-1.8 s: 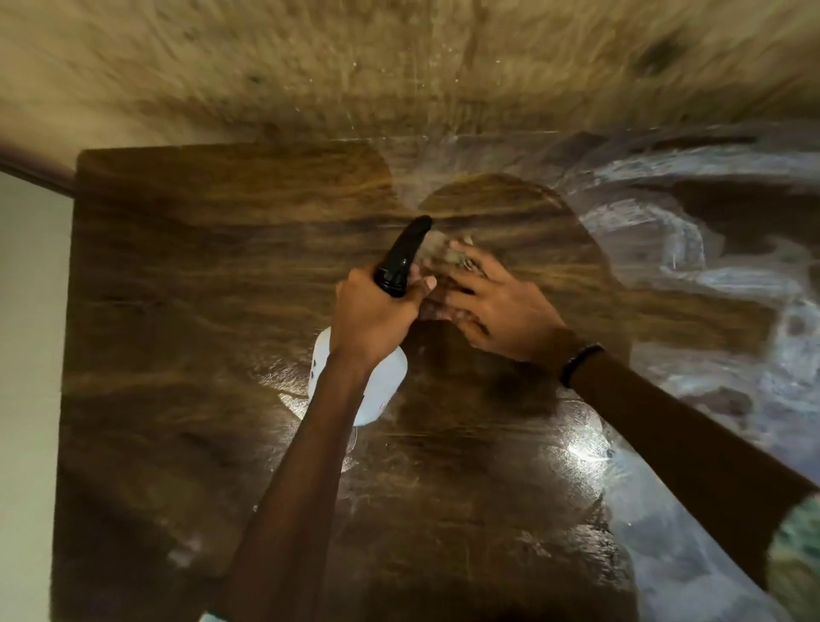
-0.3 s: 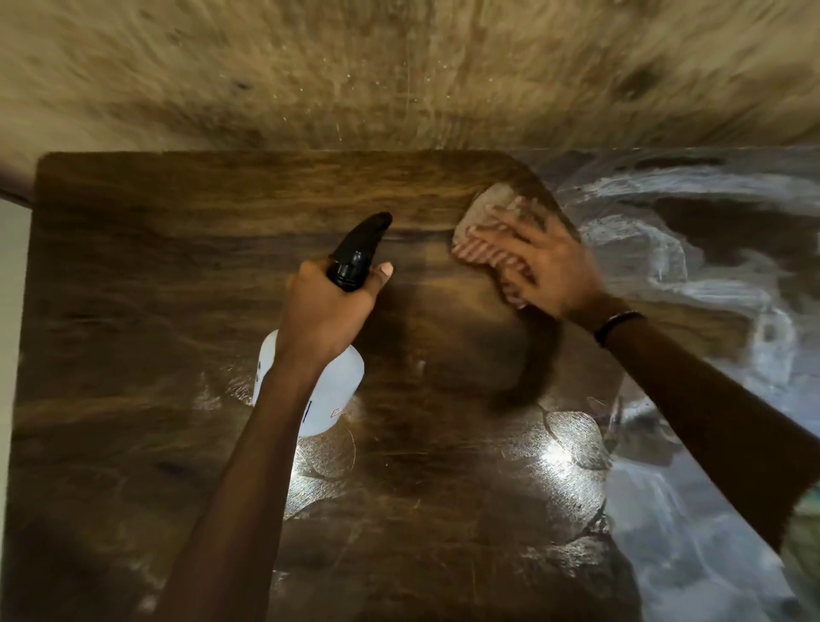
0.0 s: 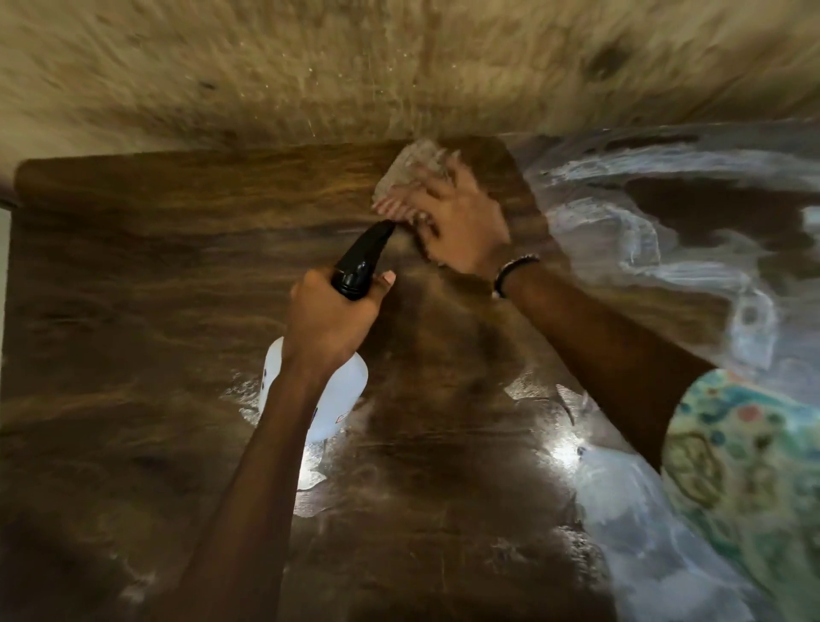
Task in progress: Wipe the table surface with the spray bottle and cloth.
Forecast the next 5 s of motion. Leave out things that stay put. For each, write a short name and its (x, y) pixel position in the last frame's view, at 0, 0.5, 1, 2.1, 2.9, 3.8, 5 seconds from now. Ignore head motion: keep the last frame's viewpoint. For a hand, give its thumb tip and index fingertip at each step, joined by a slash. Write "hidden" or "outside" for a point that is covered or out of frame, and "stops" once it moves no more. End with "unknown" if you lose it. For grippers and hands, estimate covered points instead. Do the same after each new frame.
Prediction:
white spray bottle with black trigger: (336, 387) (523, 379) (575, 374) (530, 338) (591, 380) (671, 446) (703, 508)
red and beige checked cloth: (413, 182) (632, 268) (662, 251) (617, 206) (666, 156) (694, 219) (705, 215)
left hand: (391, 269)/(372, 280) (596, 270)/(558, 277) (628, 265)/(582, 278) (576, 207)/(539, 226) (649, 254)/(611, 275) outside/(760, 389) (810, 419)/(754, 415)
right hand: (423, 218)/(402, 186) (649, 304)/(622, 269) (680, 290)/(648, 256) (633, 240)/(599, 212) (671, 183)/(644, 148) (708, 251)/(678, 220) (716, 251)/(689, 217)

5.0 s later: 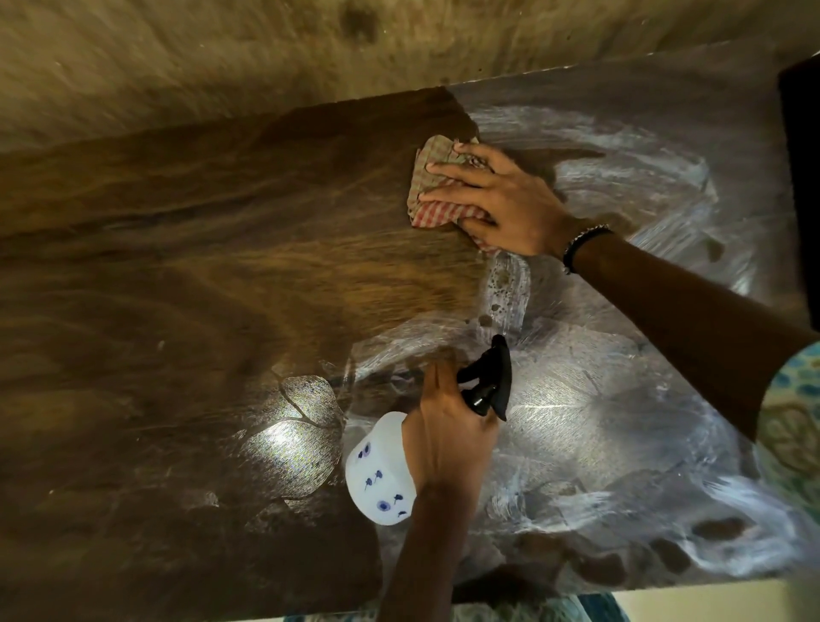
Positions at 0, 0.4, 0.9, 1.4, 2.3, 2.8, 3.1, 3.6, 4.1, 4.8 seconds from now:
white spray bottle with black trigger: (384, 464) (372, 480) (331, 508) (283, 529) outside outside outside outside outside outside
red and beige checked cloth: (443, 185) (445, 187) (441, 185) (370, 278) (408, 346) (408, 350) stops
left hand: (494, 377)/(462, 376) (491, 423)/(450, 399) (428, 414)/(400, 396) (386, 411)/(358, 412) (412, 554)/(393, 535) (428, 534)/(393, 535) (406, 531)/(364, 529) (406, 527)/(383, 525) (394, 516)/(376, 526) (419, 560)/(401, 560)
right hand: (463, 219)/(427, 187) (463, 218)/(427, 188) (460, 215)/(427, 185) (391, 307)/(359, 284) (425, 373)/(400, 340) stops

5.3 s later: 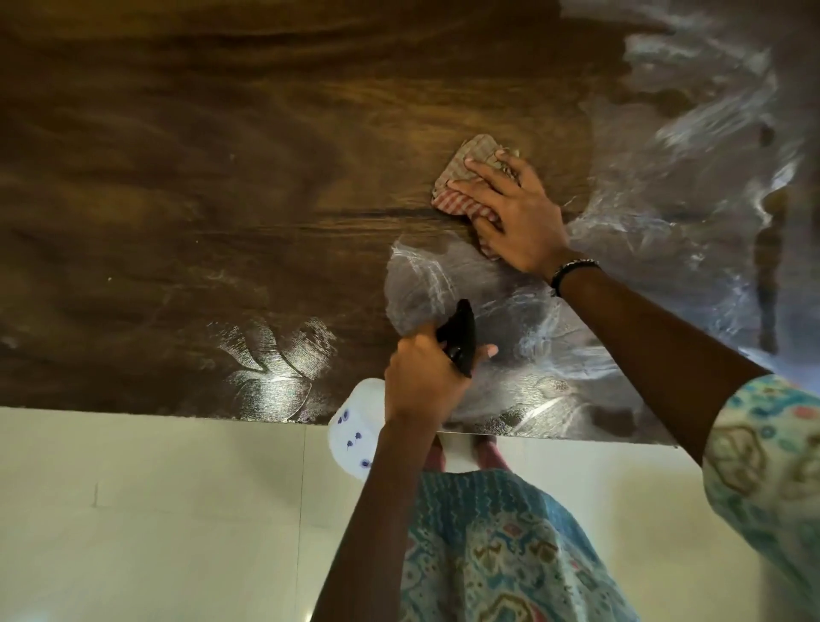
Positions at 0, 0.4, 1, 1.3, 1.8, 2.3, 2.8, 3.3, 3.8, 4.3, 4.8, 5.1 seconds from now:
white spray bottle with black trigger: (364, 423) (398, 463) (411, 513) (414, 520) (436, 516) (417, 525) (409, 526) (439, 500) (427, 490) (429, 568) (374, 565) (410, 579)
red and beige checked cloth: (469, 180) (480, 204) (485, 225) (487, 233) (431, 332) (442, 306) (438, 325) (478, 381) (478, 381) (448, 349) (459, 336) (410, 411)
left hand: (496, 340)/(445, 336) (493, 356)/(474, 385) (481, 404)/(457, 415) (494, 401)/(472, 425) (454, 397)/(439, 413) (431, 425)/(423, 426) (427, 423)/(421, 424) (441, 394)/(437, 395) (422, 409)/(405, 396) (455, 473)/(437, 482) (453, 478)/(431, 475) (442, 490)/(422, 482)
right hand: (478, 215)/(460, 179) (487, 239)/(468, 204) (493, 260)/(474, 223) (493, 267)/(476, 230) (461, 364)/(425, 347) (460, 338)/(434, 308) (450, 356)/(431, 324) (436, 539)/(427, 433) (414, 543)/(412, 442) (457, 376)/(438, 327) (469, 366)/(451, 329) (429, 436)/(403, 417)

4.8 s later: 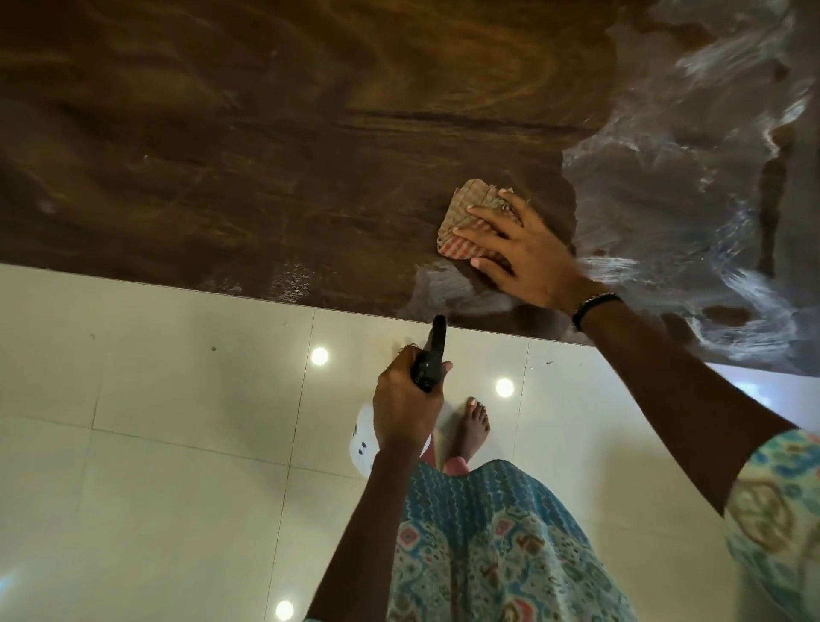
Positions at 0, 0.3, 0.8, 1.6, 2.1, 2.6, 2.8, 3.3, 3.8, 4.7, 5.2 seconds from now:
white spray bottle with black trigger: (369, 433) (404, 439) (382, 403) (489, 386) (668, 418) (688, 359) (688, 357) (721, 335) (662, 300) (621, 194) (638, 182)
red and beige checked cloth: (473, 221) (418, 291) (477, 242) (609, 295) (676, 298) (801, 243) (799, 244) (798, 245) (779, 171) (604, 109) (804, 95)
left hand: (453, 360)/(432, 362) (442, 363)/(423, 356) (476, 343)/(458, 332) (599, 345)/(566, 329) (705, 339)/(686, 326) (799, 281)/(753, 296) (779, 268)/(750, 288) (757, 213)/(714, 249) (687, 185)/(654, 215) (678, 60)/(622, 111) (696, 88)/(679, 106)
right hand: (478, 257)/(464, 227) (433, 329)/(409, 308) (491, 283)/(463, 253) (613, 340)/(582, 321) (675, 349)/(648, 324) (774, 290)/(770, 251) (769, 293)/(768, 254) (768, 292)/(764, 255) (753, 217)/(743, 184) (584, 189)/(564, 151) (779, 145)/(776, 109)

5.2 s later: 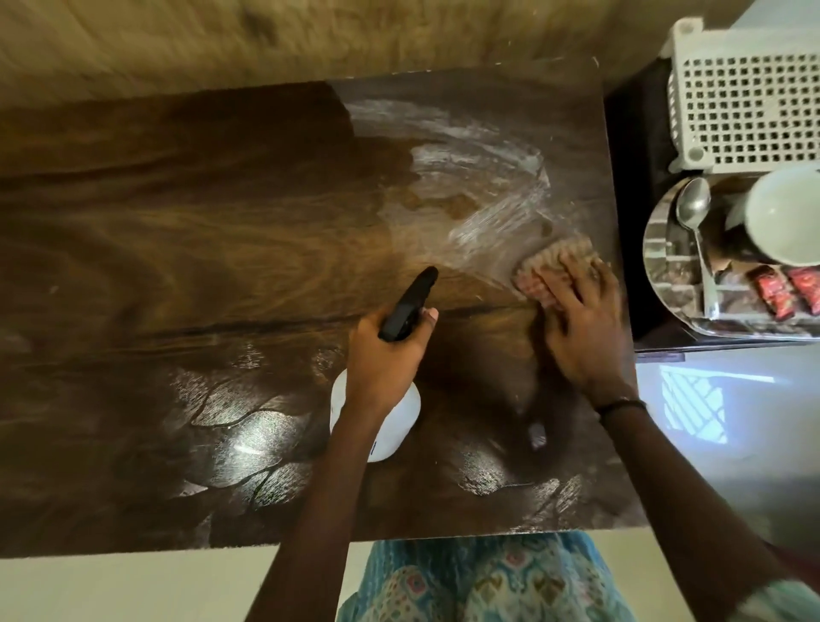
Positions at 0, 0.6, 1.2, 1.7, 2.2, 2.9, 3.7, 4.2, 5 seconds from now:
white spray bottle with black trigger: (392, 415) (434, 355) (418, 290) (363, 276) (347, 285) (315, 307) (310, 326) (350, 396) (317, 583)
red and beige checked cloth: (555, 269) (513, 176) (570, 112) (362, 95) (445, 139) (378, 214) (555, 95) (572, 254) (516, 472)
left hand: (430, 310)/(427, 319) (463, 248)/(460, 260) (435, 181)/(440, 186) (382, 171)/(378, 193) (366, 178)/(372, 183) (332, 197)/(332, 206) (340, 221)/(345, 222) (386, 289)/(392, 290) (343, 469)/(351, 466)
right hand: (553, 307)/(545, 269) (505, 220)/(494, 182) (569, 142)/(562, 109) (365, 131)/(341, 91) (464, 170)/(435, 149) (384, 264)/(359, 228) (545, 129)/(551, 90) (559, 295)/(564, 256) (496, 507)/(501, 468)

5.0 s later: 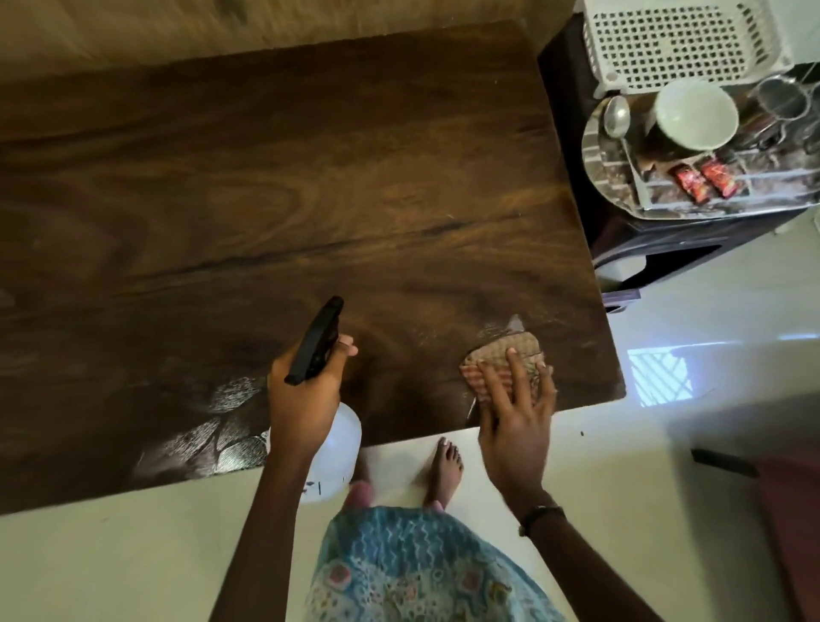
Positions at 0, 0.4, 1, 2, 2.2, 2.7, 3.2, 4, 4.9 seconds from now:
white spray bottle with black trigger: (331, 446) (235, 403) outside (17, 414) (32, 429) outside outside outside outside
red and beige checked cloth: (502, 364) (453, 247) (170, 121) (504, 285) (505, 327) (165, 351) outside outside outside
left hand: (346, 343)/(353, 342) (253, 301)/(260, 301) outside (51, 308)/(58, 310) (53, 323)/(67, 321) outside outside outside outside
right hand: (489, 398)/(489, 365) (428, 280)/(440, 241) (162, 162)/(163, 119) (487, 313)/(501, 287) (482, 344)/(502, 321) (144, 386)/(156, 348) outside outside outside

